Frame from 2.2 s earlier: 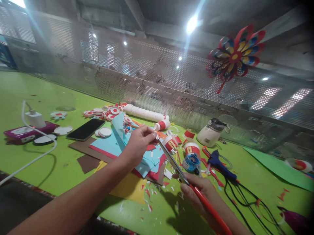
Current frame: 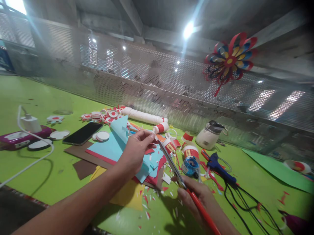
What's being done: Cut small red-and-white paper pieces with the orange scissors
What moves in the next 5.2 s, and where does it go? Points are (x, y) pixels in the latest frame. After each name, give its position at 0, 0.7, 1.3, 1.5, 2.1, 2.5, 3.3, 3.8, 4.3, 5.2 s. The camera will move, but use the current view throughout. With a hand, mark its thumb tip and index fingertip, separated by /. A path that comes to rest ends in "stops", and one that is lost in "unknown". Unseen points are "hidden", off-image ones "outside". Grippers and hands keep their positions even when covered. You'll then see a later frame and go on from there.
right hand: (177, 188)/(172, 189) (176, 188)/(171, 187) (175, 189)/(172, 188) (175, 189)/(171, 191) (174, 189)/(171, 191) (175, 189)/(171, 188) (180, 191)/(172, 188) (185, 191)/(174, 192) (192, 189)/(175, 192) (182, 191)/(173, 191)

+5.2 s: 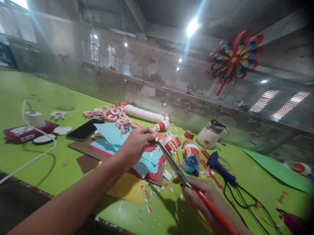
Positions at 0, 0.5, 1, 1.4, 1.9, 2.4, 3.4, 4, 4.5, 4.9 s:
right hand: (183, 187)/(174, 186) (182, 188)/(175, 188) (181, 189)/(175, 190) (180, 185)/(174, 184) (181, 184)/(173, 182) (181, 185)/(174, 182) (180, 186)/(173, 187) (180, 186)/(172, 180) stops

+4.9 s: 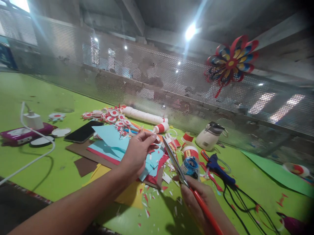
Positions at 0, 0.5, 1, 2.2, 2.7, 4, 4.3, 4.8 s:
orange-handled scissors: (184, 181) (182, 183) (183, 185) (186, 186) (187, 187) (185, 177) stops
small red-and-white paper piece: (158, 138) (156, 137) (157, 139) (158, 142) (158, 143) (155, 141) (153, 145) hidden
left hand: (158, 135)/(156, 138) (157, 134)/(156, 137) (158, 136)/(157, 140) (160, 139)/(157, 142) (161, 140)/(157, 143) (157, 139)/(155, 141) (155, 144)/(153, 146) (152, 146)/(148, 146)
right hand: (180, 185)/(173, 184) (179, 192)/(172, 186) (181, 194)/(172, 187) (182, 195)/(175, 188) (184, 198)/(177, 192) (180, 182)/(181, 184) (178, 177)/(180, 180) (178, 176)/(181, 180)

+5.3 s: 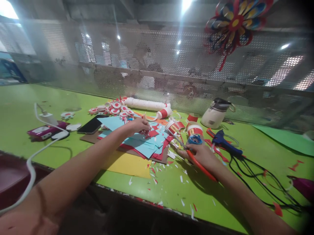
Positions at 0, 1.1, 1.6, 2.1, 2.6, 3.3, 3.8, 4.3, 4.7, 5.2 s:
orange-handled scissors: (185, 149) (186, 149) (185, 149) (185, 151) (185, 149) (193, 138) (190, 145) (192, 143) (196, 141) (191, 144)
left hand: (153, 129)/(150, 131) (151, 131)/(148, 134) (146, 134)/(147, 133) (145, 135)/(144, 137) (142, 127)/(143, 129) (172, 150)/(167, 154) (185, 159)/(185, 164) (186, 148)/(184, 150) (186, 147)/(185, 148) (185, 148)/(181, 149)
right hand: (181, 150)/(185, 152) (180, 151)/(183, 150) (180, 152)/(182, 150) (179, 154)/(182, 152) (180, 153)/(182, 151) (186, 148)/(184, 138) (182, 158)/(178, 140) (183, 151)/(183, 134) (184, 147)/(185, 134) (180, 152)/(181, 138)

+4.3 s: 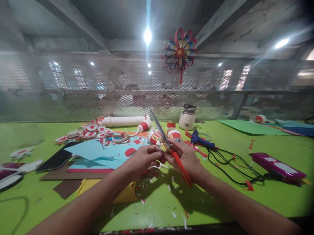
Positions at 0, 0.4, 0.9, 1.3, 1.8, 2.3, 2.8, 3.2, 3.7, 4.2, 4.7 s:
orange-handled scissors: (169, 147) (172, 144) (168, 148) (166, 147) (163, 150) (161, 160) stops
small red-and-white paper piece: (164, 155) (164, 155) (162, 156) (147, 139) (132, 127) stops
left hand: (164, 154)/(164, 157) (164, 152)/(164, 154) (164, 153)/(161, 156) (149, 138)/(148, 140) (132, 126)/(133, 128) (129, 123)/(129, 126) (130, 124)/(130, 126) stops
right hand: (163, 158)/(160, 141) (163, 153)/(162, 141) (160, 159)/(159, 146) (161, 156)/(159, 146) (158, 157)/(155, 154) (157, 168)/(159, 168) (158, 168)/(158, 169) (157, 168)/(158, 168) (157, 168)/(157, 168) (157, 168)/(157, 167) (157, 168)/(154, 165)

